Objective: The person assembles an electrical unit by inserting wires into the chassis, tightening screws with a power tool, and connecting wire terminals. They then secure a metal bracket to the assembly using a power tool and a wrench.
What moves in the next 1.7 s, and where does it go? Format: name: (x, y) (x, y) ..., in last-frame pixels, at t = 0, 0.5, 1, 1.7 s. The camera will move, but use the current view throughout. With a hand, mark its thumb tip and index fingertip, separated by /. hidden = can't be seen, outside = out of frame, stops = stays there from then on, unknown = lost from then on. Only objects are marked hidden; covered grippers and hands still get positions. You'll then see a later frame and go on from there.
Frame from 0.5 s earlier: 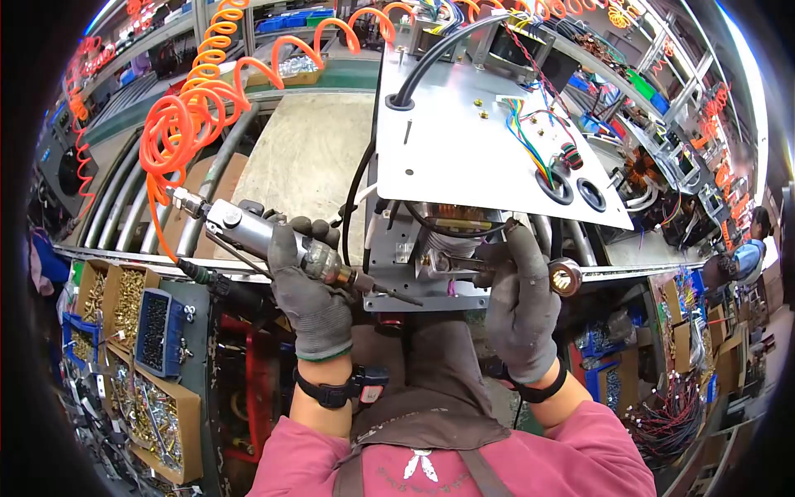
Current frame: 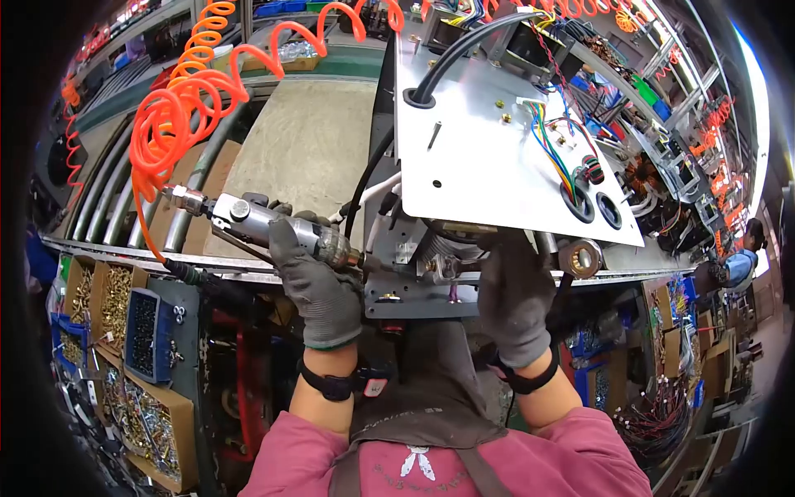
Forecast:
silver pneumatic screwdriver: (283, 232) (285, 227) (281, 236) (274, 254)
metal ratchet wrench: (528, 258) (531, 280) (545, 284) (529, 280)
left hand: (272, 223)/(287, 210) (267, 222)/(279, 208) (268, 230)/(287, 218) (261, 254)/(286, 232)
right hand: (494, 258)/(493, 239) (513, 278)/(513, 236) (522, 285)/(518, 258) (505, 288)/(499, 258)

